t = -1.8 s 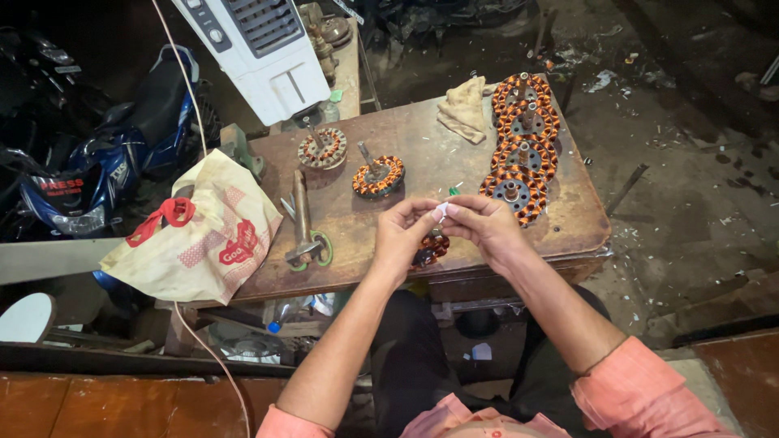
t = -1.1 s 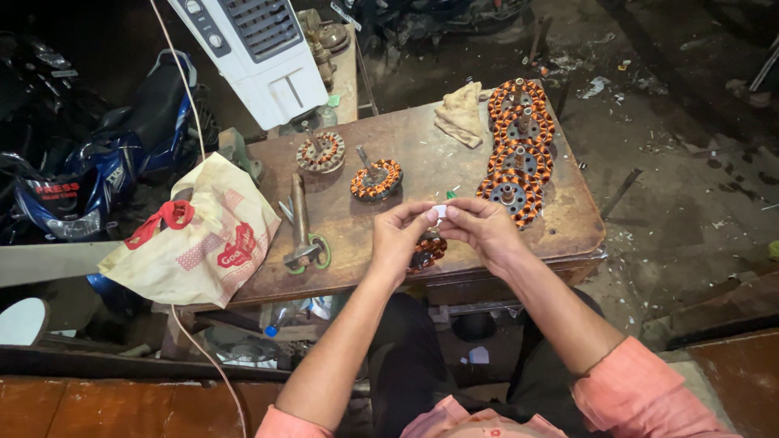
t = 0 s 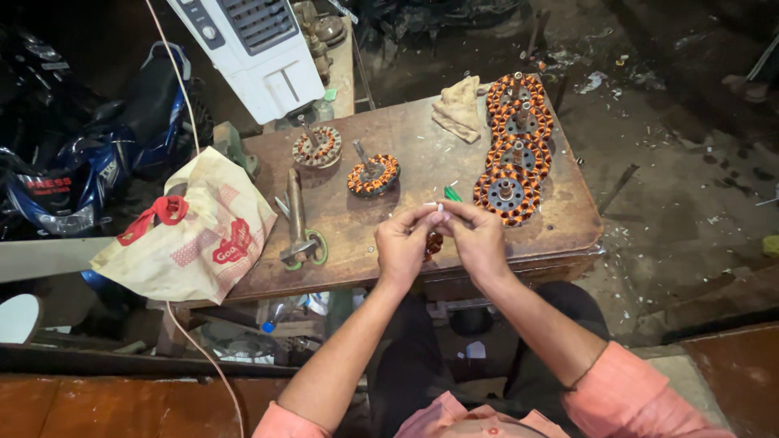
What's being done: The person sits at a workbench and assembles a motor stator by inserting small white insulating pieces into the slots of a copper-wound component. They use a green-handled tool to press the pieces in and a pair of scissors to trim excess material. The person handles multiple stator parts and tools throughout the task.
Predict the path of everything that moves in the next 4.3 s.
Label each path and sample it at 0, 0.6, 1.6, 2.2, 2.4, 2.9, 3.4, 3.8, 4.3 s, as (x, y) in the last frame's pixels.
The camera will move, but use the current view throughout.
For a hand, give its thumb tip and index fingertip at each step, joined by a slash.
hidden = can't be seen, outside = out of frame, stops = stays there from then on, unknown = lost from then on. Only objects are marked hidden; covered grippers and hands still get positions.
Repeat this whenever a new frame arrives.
copper-wound stator with shaft: (430, 245) (411, 243) (404, 246) (402, 240) (402, 238) (400, 241) (408, 256) (411, 262) (412, 265)
small white insulating piece: (441, 211) (449, 212) (415, 239) (409, 233) (408, 231) (405, 233) (410, 259) (415, 265) (415, 266)
left hand: (436, 215)/(438, 210) (420, 231)/(397, 204) (411, 248)/(406, 223) (406, 240)/(405, 226) (407, 240)/(407, 227) (408, 242)/(408, 226) (412, 271)/(407, 248) (416, 277)/(405, 253) (413, 276)/(404, 255)
right hand: (444, 215)/(439, 203) (450, 214)/(450, 209) (425, 244)/(420, 237) (422, 242)/(417, 234) (419, 240)/(413, 233) (417, 243)/(411, 231) (426, 264)/(421, 239) (426, 270)/(419, 244) (420, 272)/(419, 249)

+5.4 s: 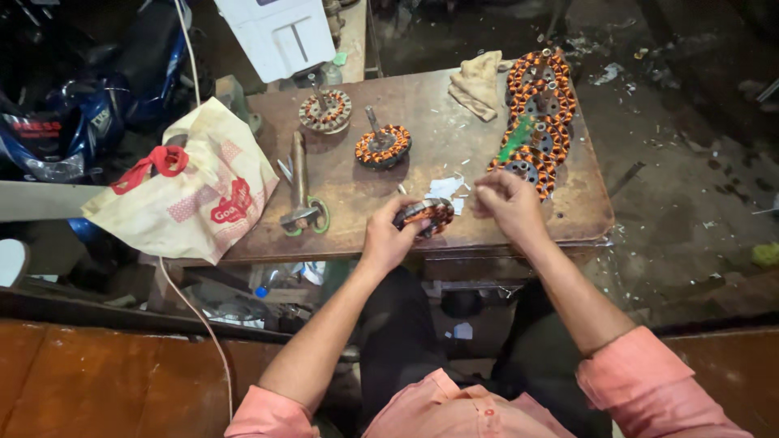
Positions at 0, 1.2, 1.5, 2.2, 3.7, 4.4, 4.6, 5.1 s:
green-handled screwdriver: (504, 156) (507, 180) (494, 187) (483, 188) stops
left hand: (424, 220)/(418, 201) (432, 223)/(433, 202) (434, 229)/(437, 206) (415, 226)/(415, 206) (431, 225)/(434, 205) stops
right hand: (477, 189)/(476, 183) (463, 200)/(471, 196) (454, 209)/(458, 205) (487, 218)/(486, 207) (449, 226)/(445, 220) (449, 231)/(445, 222) (448, 231)/(443, 221) (449, 223)/(446, 212)

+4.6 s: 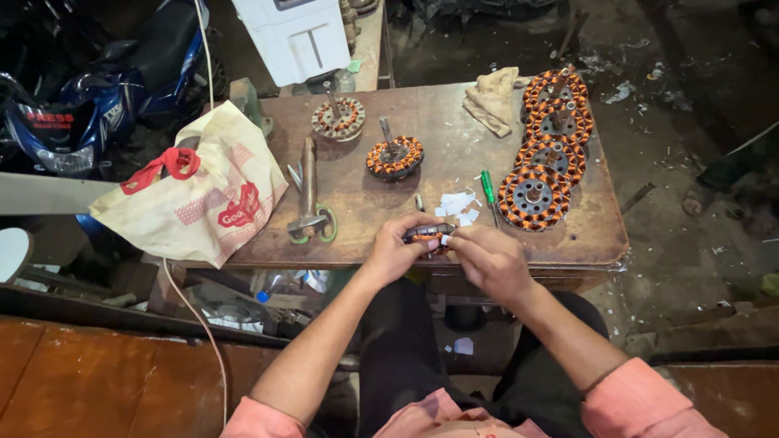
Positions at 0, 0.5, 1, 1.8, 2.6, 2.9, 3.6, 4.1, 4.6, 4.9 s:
green-handled scissors: (307, 206) (307, 206) (307, 206) (307, 206) (307, 206) (307, 206) (305, 207) (304, 217) (307, 228) (364, 173)
wooden-handled hammer: (308, 189) (308, 189) (308, 189) (308, 189) (289, 192) (299, 194) (352, 191) stops
small white insulating piece: (446, 240) (444, 230) (442, 227) (444, 208) hidden hidden hidden hidden hidden (378, 199)
left hand: (434, 244)/(438, 225) (436, 236)/(441, 220) (437, 232)/(437, 216) (442, 211)/(445, 204) (330, 221)/(325, 215) (329, 235)/(328, 229) (330, 223)/(325, 215) (321, 240)/(318, 236) (320, 226)/(320, 221) (373, 207)/(373, 197)
right hand: (455, 249)/(451, 238) (456, 241)/(454, 230) (454, 238)/(451, 227) (488, 242)/(490, 230) (444, 242)/(442, 214) (447, 242)/(446, 216) (451, 241)/(452, 214) (452, 243)/(450, 217) stops

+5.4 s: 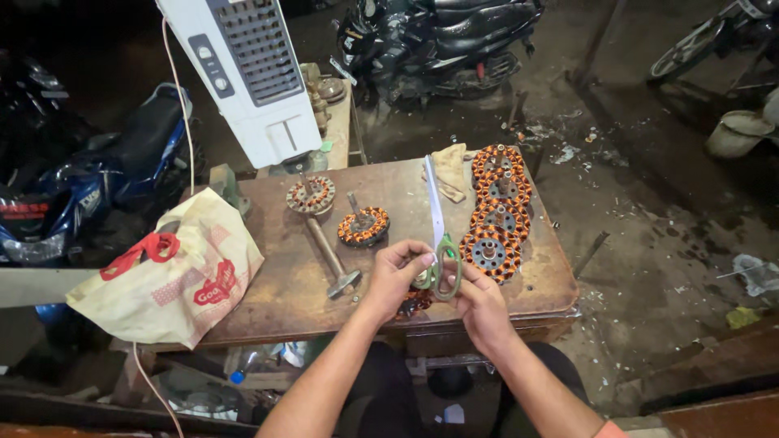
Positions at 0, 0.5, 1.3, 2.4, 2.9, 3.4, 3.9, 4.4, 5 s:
copper-wound stator with shaft: (414, 301) (414, 301) (414, 301) (414, 301) (414, 301) (414, 301) (414, 301) (414, 301) (388, 297)
green-handled scissors: (439, 237) (449, 232) (440, 290) (435, 282) (446, 282) (430, 279) stops
small white insulating piece: (432, 258) (428, 257) (421, 255) (422, 258) (423, 258) (431, 271) (434, 269) (429, 265) (405, 294)
left hand: (429, 258)/(431, 256) (434, 259)/(433, 256) (419, 256)/(420, 245) (418, 256)/(419, 248) (421, 263)/(423, 253) (426, 273)/(426, 264) (434, 270)/(433, 254) (432, 272)/(419, 246) (400, 302)/(395, 280)
right hand: (453, 278)/(442, 263) (428, 276)/(449, 235) (424, 342)/(439, 286) (417, 326)/(432, 273) (452, 309)/(456, 303) (440, 269)/(432, 265) (444, 263)/(437, 261) (438, 274)/(436, 262) (414, 304)/(410, 294)

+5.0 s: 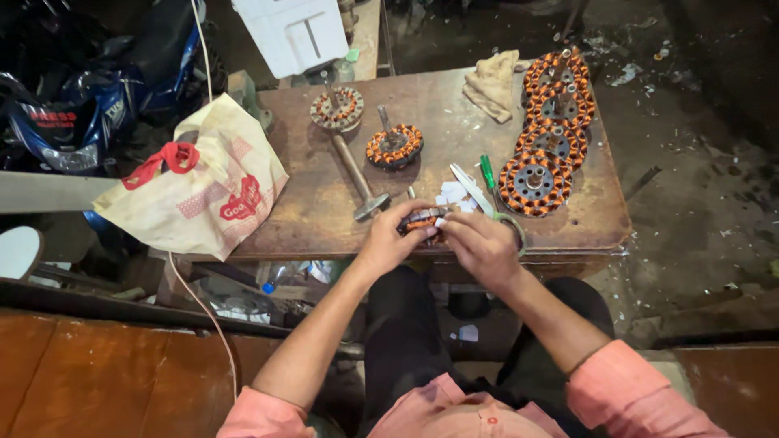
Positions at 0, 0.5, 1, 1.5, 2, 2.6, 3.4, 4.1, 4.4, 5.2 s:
copper-wound stator with shaft: (422, 224) (422, 228) (423, 224) (421, 222) (421, 221) (423, 223) (431, 238) (431, 242) (432, 234) (438, 207)
small white insulating piece: (439, 223) (434, 220) (438, 216) (437, 214) (438, 213) (440, 216) (440, 242) (440, 246) (440, 232) hidden
left hand: (431, 231)/(427, 206) (432, 231)/(432, 208) (433, 223)/(431, 207) (434, 221)/(433, 205) (434, 220)/(434, 206) (436, 223)/(437, 208) (436, 253)/(432, 230) (437, 255)/(429, 233) (442, 245)/(437, 219) (442, 220)/(440, 193)
right hand: (448, 234)/(445, 223) (449, 227)/(442, 219) (449, 224)/(446, 217) (449, 225)/(443, 217) (447, 226)/(442, 216) (448, 222)/(447, 213) (449, 251)/(448, 224) (445, 251)/(444, 228) (454, 236)/(456, 221) (450, 207)/(461, 203)

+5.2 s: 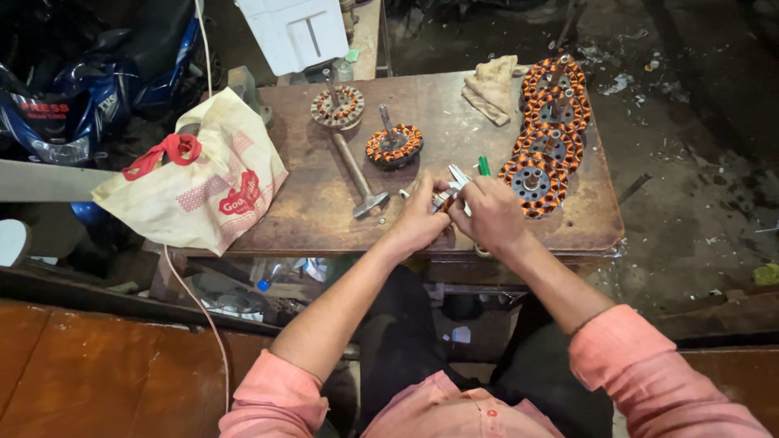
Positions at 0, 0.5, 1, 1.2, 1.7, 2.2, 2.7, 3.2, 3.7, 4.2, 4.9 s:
copper-wound stator with shaft: (443, 201) (444, 225) (450, 223) (444, 217) (450, 222) stops
green-handled screwdriver: (486, 173) (490, 182) (484, 135) (505, 126) (529, 211) (548, 197) (504, 191) (491, 199) (525, 203) (519, 198) (512, 202)
left hand: (444, 217)/(442, 190) (453, 231)/(441, 186) (437, 227)/(433, 202) (440, 220)/(432, 200) (455, 227)/(452, 205) (458, 228)/(451, 207) (459, 226)/(455, 206) (458, 227)/(456, 208) stops
right hand: (453, 203)/(464, 199) (489, 191)/(485, 179) (480, 146)/(484, 144) (502, 130)/(511, 128) (522, 209)/(530, 200) (523, 201)/(533, 193) (477, 206)/(495, 186) (474, 214)/(478, 204) (493, 214)/(506, 200) (492, 211)/(498, 202) (484, 214)/(488, 206)

